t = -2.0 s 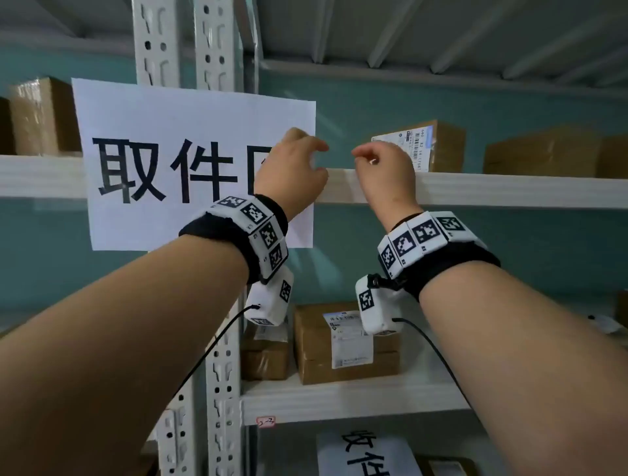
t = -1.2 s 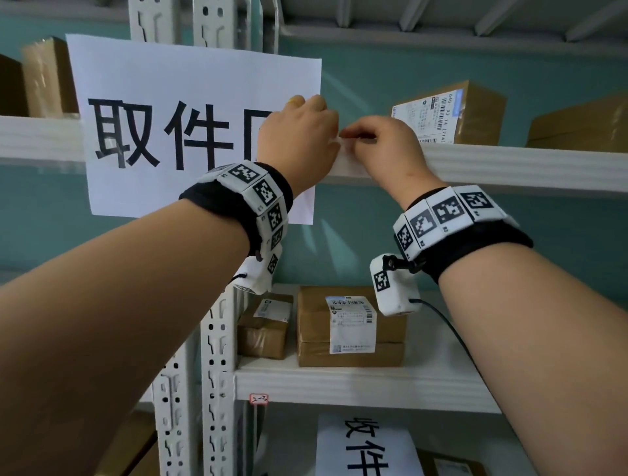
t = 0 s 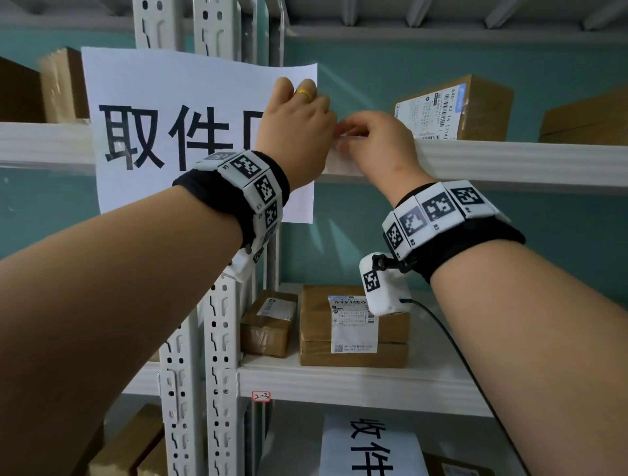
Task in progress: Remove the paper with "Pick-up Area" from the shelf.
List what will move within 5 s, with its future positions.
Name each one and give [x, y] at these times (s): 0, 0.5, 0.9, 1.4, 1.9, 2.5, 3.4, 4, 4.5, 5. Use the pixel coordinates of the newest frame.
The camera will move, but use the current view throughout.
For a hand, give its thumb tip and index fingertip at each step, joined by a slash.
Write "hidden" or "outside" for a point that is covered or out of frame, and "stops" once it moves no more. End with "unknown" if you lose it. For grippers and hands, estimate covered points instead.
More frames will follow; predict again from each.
left hand: [309, 136]/[309, 149] [316, 140]/[314, 149] [308, 148]/[313, 149] [302, 148]/[308, 157] [305, 147]/[316, 155] [301, 150]/[311, 156] [307, 142]/[314, 148] [314, 139]/[315, 145] [321, 132]/[318, 133] [318, 153]/[317, 152]
right hand: [329, 138]/[328, 131] [336, 139]/[333, 136] [331, 138]/[333, 134] [335, 137]/[333, 133] [349, 140]/[335, 139] [340, 140]/[336, 140] stops

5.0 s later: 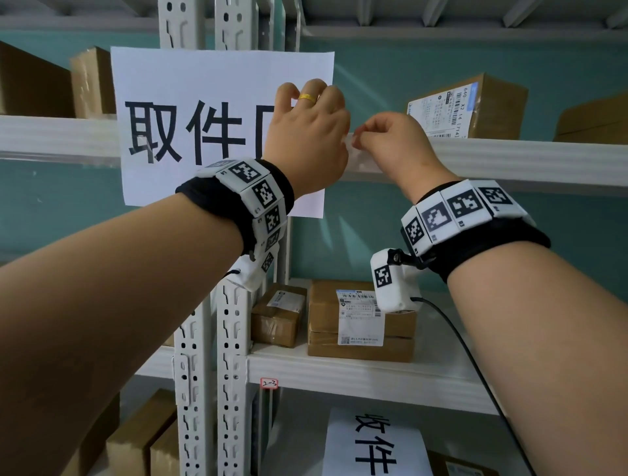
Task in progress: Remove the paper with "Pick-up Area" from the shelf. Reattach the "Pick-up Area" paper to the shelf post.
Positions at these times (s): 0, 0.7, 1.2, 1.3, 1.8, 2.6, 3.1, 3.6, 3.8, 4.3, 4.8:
white paper sign 取件区 (Pick-up Area): [222, 133] [221, 131] [218, 132] [219, 136] [205, 167] [153, 225] [132, 224] [144, 227] [145, 227] [142, 229] [130, 231]
left hand: [330, 149]/[329, 147] [324, 150]/[336, 113] [312, 174]/[325, 134] [305, 173]/[318, 139] [234, 145]/[246, 112] [114, 112]/[127, 114] [80, 107]/[112, 103] [88, 109]/[107, 112] [81, 104]/[101, 107] [80, 105]/[97, 108] [78, 105]/[96, 109]
right hand: [349, 138]/[346, 139] [355, 131]/[351, 129] [370, 117]/[358, 118] [374, 116]/[363, 119] [299, 79]/[289, 85] [97, 95]/[100, 89] [88, 101]/[84, 106] [102, 109]/[117, 110] [109, 104]/[118, 109] [105, 107]/[104, 114] [96, 107]/[96, 116]

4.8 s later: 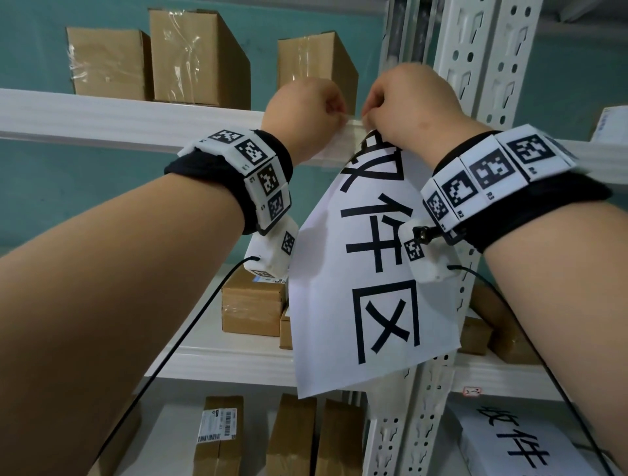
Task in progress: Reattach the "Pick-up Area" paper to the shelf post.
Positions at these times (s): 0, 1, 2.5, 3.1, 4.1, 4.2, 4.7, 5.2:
white paper sign 取件区 (Pick-up Area): [378, 245] [375, 247] [375, 249] [381, 252] [358, 250] [358, 249] [351, 247] [363, 257]
left hand: [339, 103]/[345, 107] [341, 98]/[340, 104] [341, 100]/[338, 103] [342, 104]/[340, 108] [334, 97]/[344, 102] [325, 111]/[340, 107] [327, 141]/[319, 138] [342, 164]/[343, 182]

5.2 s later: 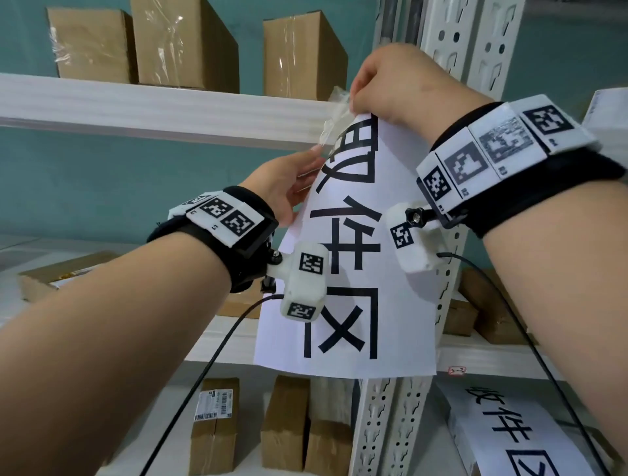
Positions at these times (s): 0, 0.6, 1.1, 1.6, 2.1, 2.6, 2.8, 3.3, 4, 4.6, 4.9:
white paper sign 取件区 (Pick-up Area): [348, 240] [355, 241] [360, 242] [361, 246] [364, 260] [384, 261] [427, 272] [483, 326] [515, 365] [535, 372] [532, 351]
left hand: [328, 148]/[328, 166] [328, 145]/[329, 148] [325, 140]/[326, 150] [320, 136]/[323, 145] [308, 137]/[309, 144] [349, 142]/[351, 140] [390, 153]/[391, 148] [448, 195]/[428, 160] [462, 349]/[451, 338] [493, 333]/[479, 336] [494, 326]/[488, 332]
right hand: [359, 96]/[350, 97] [367, 96]/[357, 97] [370, 101]/[359, 103] [370, 107]/[359, 108] [362, 128]/[340, 131] [404, 136]/[383, 139] [453, 152]/[448, 156] [541, 217]/[524, 214] [580, 251]/[562, 252] [588, 273]/[584, 272] [565, 259]/[561, 260]

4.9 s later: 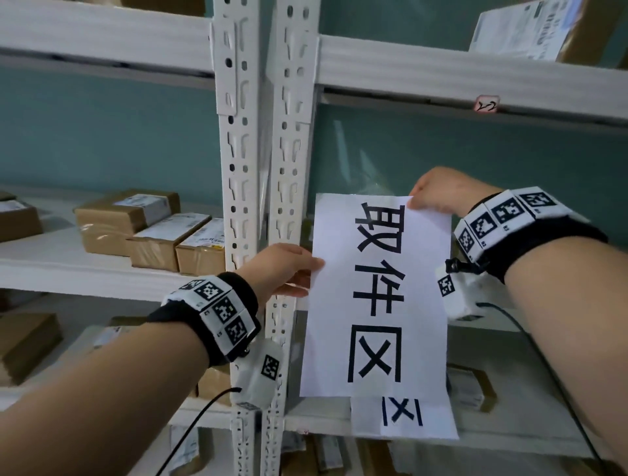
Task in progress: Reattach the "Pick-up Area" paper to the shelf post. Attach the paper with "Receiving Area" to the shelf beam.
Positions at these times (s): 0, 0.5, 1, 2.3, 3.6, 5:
white paper sign 取件区 (Pick-up Area): [379, 291] [390, 262] [389, 234] [412, 238] [411, 256] [411, 256]
white paper sign 收件区 (Receiving Area): [404, 412] [404, 412] [404, 412] [404, 412] [404, 412] [438, 354]
left hand: [324, 263]/[317, 268] [353, 226]/[354, 236] [351, 208]/[342, 209] [377, 230]/[363, 218] [365, 355]/[368, 353] [361, 364]/[362, 363]
right hand: [414, 201]/[419, 203] [426, 194]/[428, 194] [431, 200]/[441, 197] [461, 212]/[466, 208] [428, 377]/[428, 386] [437, 358]/[447, 371]

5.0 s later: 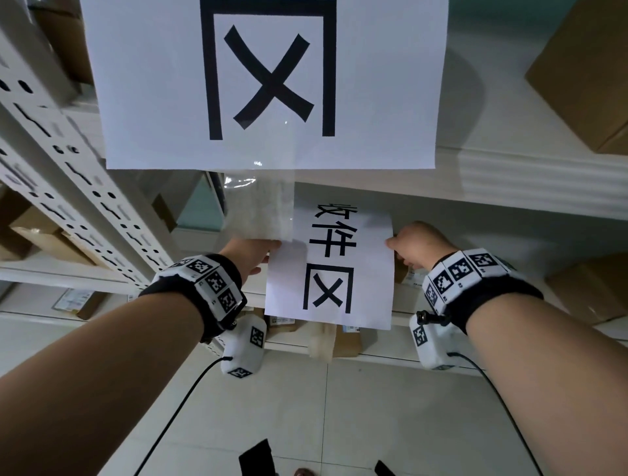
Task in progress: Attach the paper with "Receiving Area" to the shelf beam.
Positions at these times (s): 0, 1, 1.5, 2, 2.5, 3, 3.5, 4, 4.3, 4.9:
white paper sign 收件区 (Receiving Area): [332, 249] [233, 322] outside outside outside hidden hidden hidden hidden hidden
left hand: [276, 244]/[278, 243] [104, 327]/[119, 306] outside outside unknown
right hand: [389, 240]/[398, 258] [291, 327]/[305, 317] outside unknown

